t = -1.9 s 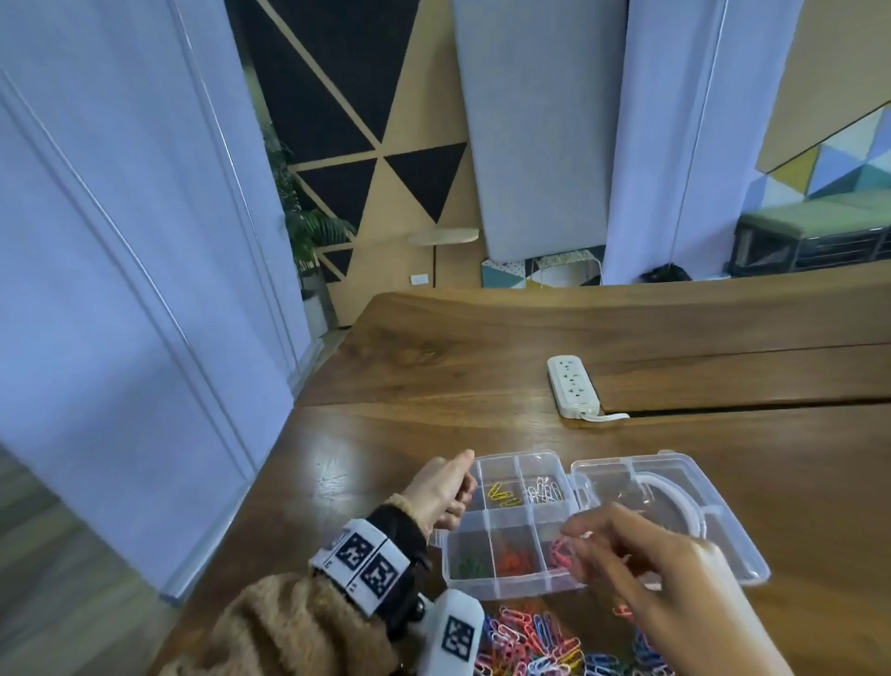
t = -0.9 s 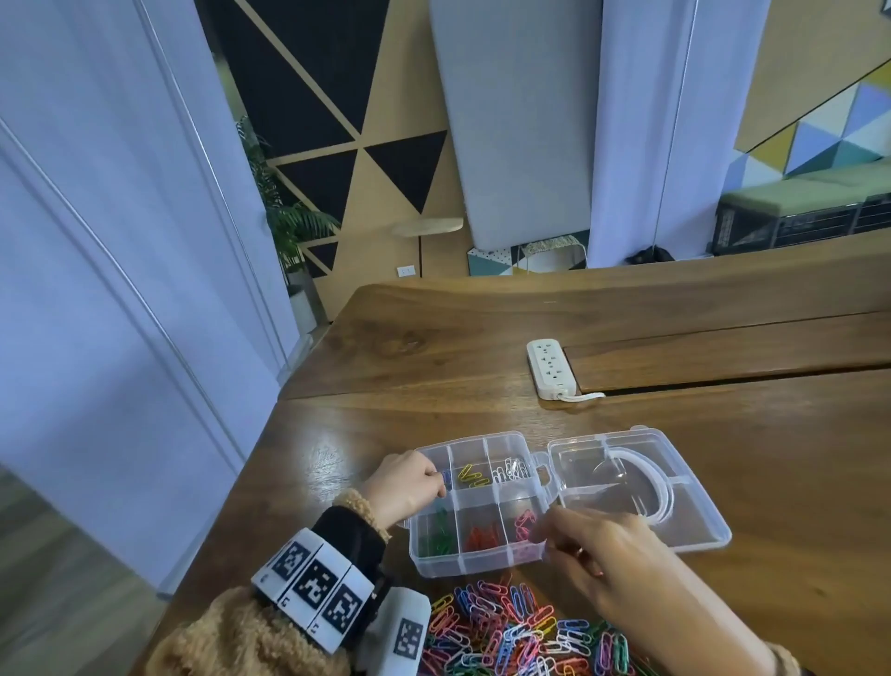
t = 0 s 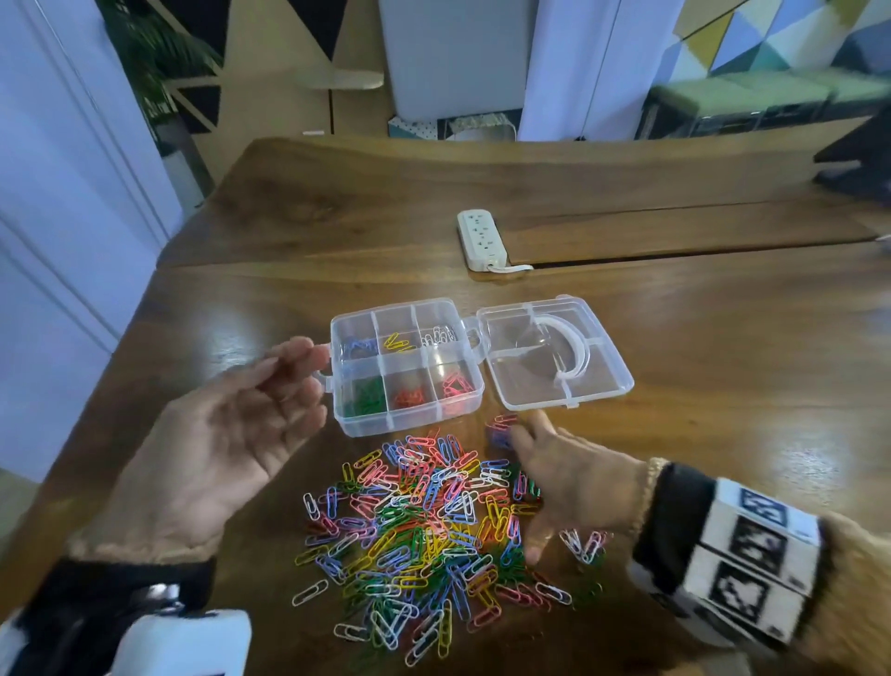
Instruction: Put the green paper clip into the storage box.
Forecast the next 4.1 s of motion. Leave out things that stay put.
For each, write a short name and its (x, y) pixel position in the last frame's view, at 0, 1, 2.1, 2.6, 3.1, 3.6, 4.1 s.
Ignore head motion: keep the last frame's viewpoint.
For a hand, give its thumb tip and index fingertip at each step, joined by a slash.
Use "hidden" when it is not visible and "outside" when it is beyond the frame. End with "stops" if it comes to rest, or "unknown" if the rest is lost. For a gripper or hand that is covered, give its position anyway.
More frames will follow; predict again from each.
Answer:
green paper clips: hidden (438, 406) (392, 431) (393, 433) stops
left hand: (244, 375)/(317, 348) (442, 364)/(478, 357) (417, 373)/(436, 370) (419, 368)/(453, 367) (415, 366)/(463, 363) (416, 366)/(467, 368) (421, 364)/(475, 368)
right hand: (520, 562)/(493, 434) (427, 387)/(423, 377) (424, 392)/(403, 377) (436, 395)/(420, 379) (444, 381)/(428, 370) (439, 389)/(437, 387) (446, 372)/(449, 372)

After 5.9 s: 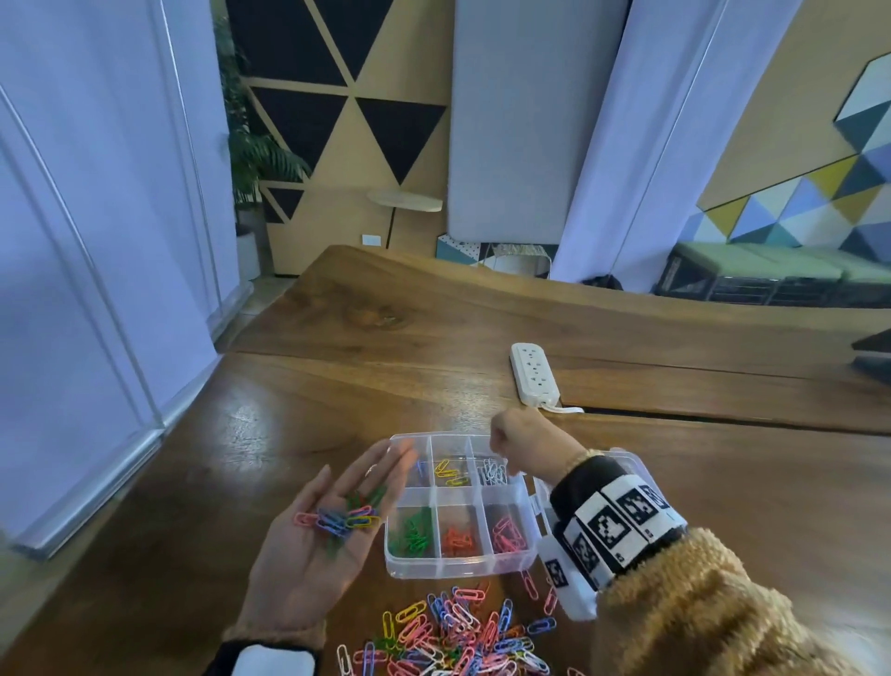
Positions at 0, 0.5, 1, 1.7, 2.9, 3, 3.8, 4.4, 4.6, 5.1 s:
green paper clips: hidden (407, 511) (418, 516) (429, 524) (437, 524) (437, 524) (377, 507) (393, 522) (391, 499) (385, 519)
blue paper clips: hidden (386, 533) (399, 538) (409, 542) (418, 544) (418, 545) (363, 524) (372, 545) (376, 546) (388, 548)
yellow paper clip: hidden (415, 533) (426, 535) (442, 539) (471, 492) hidden hidden hidden hidden hidden
pink paper clips: hidden (359, 527) (373, 533) (388, 535) (393, 535) (393, 534) (335, 521) (358, 524) (362, 527) (373, 524)
right hand: (509, 435)/(497, 439) (457, 495)/(441, 492) (433, 530)/(431, 525) (447, 515)/(437, 510) (451, 510)/(450, 503) (463, 498)/(456, 497) (438, 438)/(423, 442) (403, 504)/(394, 497) (406, 484)/(399, 480) (390, 506)/(386, 504)

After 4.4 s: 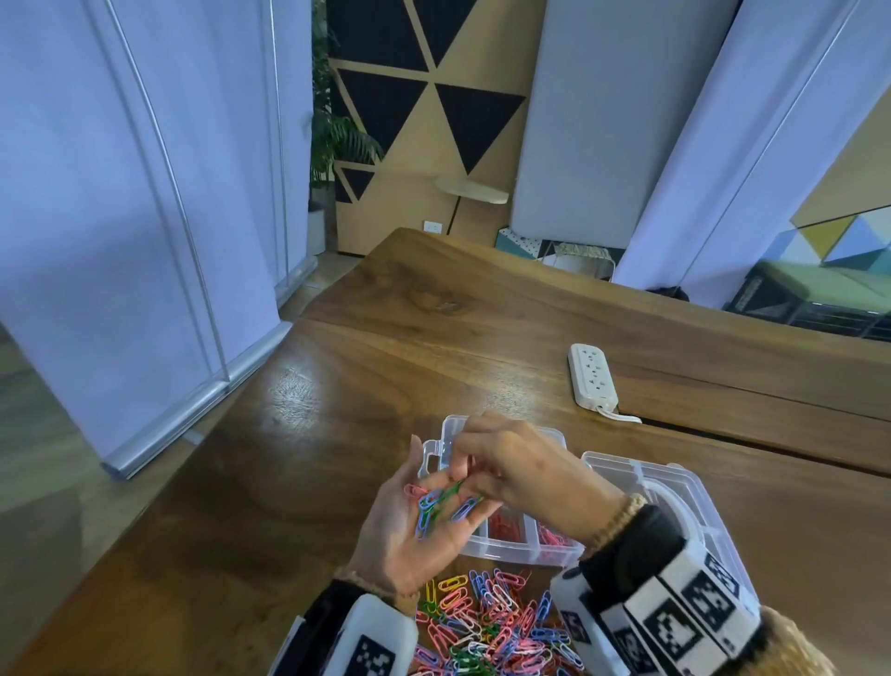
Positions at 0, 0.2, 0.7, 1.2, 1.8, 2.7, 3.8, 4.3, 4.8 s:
green paper clips: (448, 495) (450, 472) (442, 490) (450, 481) (460, 470) (443, 490) (474, 499) (509, 393) (492, 428)
blue paper clips: (427, 513) (430, 515) (436, 520) (431, 520) (441, 523) (447, 530) (450, 539) (454, 527) (428, 508)
pink paper clips: (416, 491) (419, 494) (425, 495) (422, 497) (425, 497) (432, 503) (437, 515) (430, 508) (402, 501)
left hand: (425, 431)/(484, 454) (429, 438)/(491, 459) (436, 441)/(459, 464) (431, 450)/(490, 458) (440, 445)/(492, 449) (436, 441)/(497, 452) (462, 451)/(506, 472) (454, 460)/(511, 466) unknown
right hand: (461, 479)/(453, 472) (466, 461)/(460, 456) (449, 479)/(445, 477) (431, 518)/(427, 494) (478, 466)/(463, 462) (467, 493)/(446, 485) (473, 501)/(467, 489) (511, 408)/(523, 395) (502, 431)/(491, 424)

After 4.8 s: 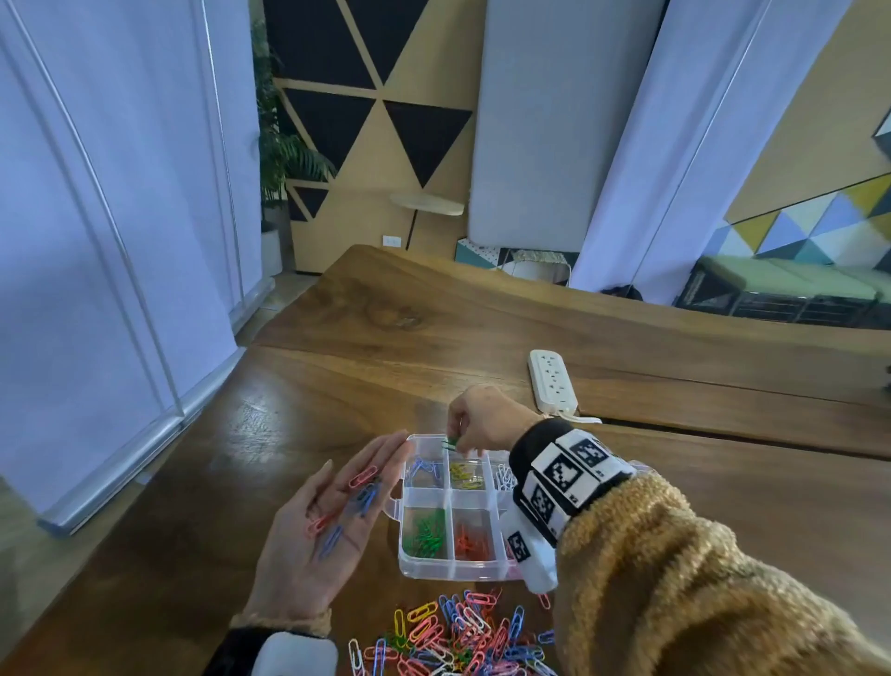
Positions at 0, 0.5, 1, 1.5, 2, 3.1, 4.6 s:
green paper clips: (451, 446) (425, 538) (425, 538) (425, 538) (425, 538) hidden hidden
blue paper clips: (390, 537) (365, 522) (392, 527) (394, 532) (357, 519) (393, 550) (395, 546)
pink paper clips: (364, 532) (335, 528) (355, 532) (365, 536) (331, 535) (380, 542) (386, 545)
right hand: (464, 447)/(453, 440) (428, 505)/(430, 505) (414, 473)/(418, 469) (424, 463)/(428, 462) (429, 485)/(424, 489) (401, 509)/(387, 515) (424, 484)/(421, 476)

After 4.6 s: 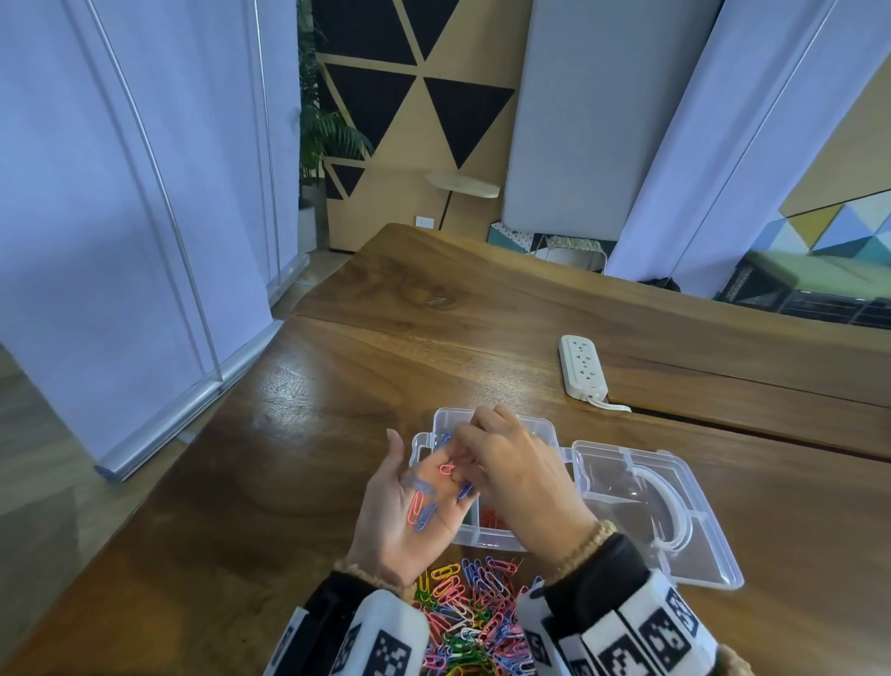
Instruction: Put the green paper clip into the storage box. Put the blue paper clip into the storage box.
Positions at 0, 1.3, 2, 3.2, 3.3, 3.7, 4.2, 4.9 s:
blue paper clips: (423, 507) (419, 502) (433, 510) (413, 413) (412, 406) (428, 408) (451, 444) (451, 444)
pink paper clips: (415, 506) (543, 515) (543, 515) hidden hidden hidden hidden hidden
left hand: (396, 427)/(480, 436) (403, 434)/(467, 436) (404, 429)/(482, 441) (450, 387)/(445, 394) (441, 400)/(443, 401) (452, 409)/(459, 399) (469, 395)/(460, 400) (439, 539)/(457, 503)
right hand: (455, 452)/(452, 444) (555, 479)/(548, 480) (524, 472)/(509, 467) (578, 518)/(575, 517) (594, 530)/(584, 523) (603, 568)/(578, 547) (606, 605)/(563, 587) (505, 652)/(468, 600)

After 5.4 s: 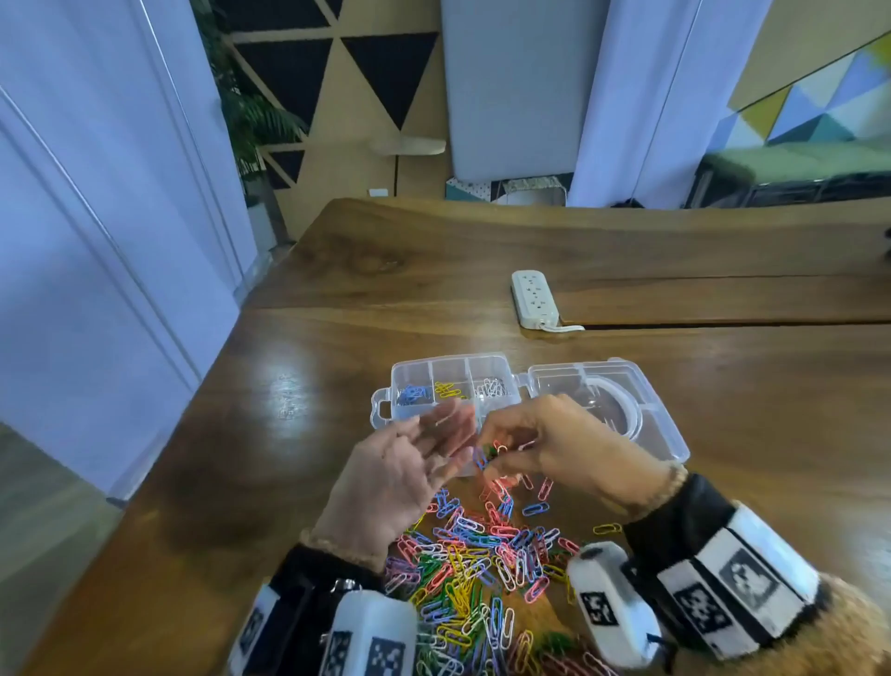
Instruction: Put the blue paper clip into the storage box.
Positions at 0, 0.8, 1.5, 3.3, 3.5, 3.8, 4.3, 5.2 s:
bunch of mixed-color paper clips: (490, 460) (463, 477) (447, 467) hidden (452, 494) (453, 497) (449, 497) (410, 452)
left hand: (420, 418)/(460, 410) (480, 441)/(521, 435) (448, 424)/(494, 416) unknown
right hand: (483, 474)/(481, 463) (485, 463)/(456, 449) (452, 476)/(426, 453) unknown

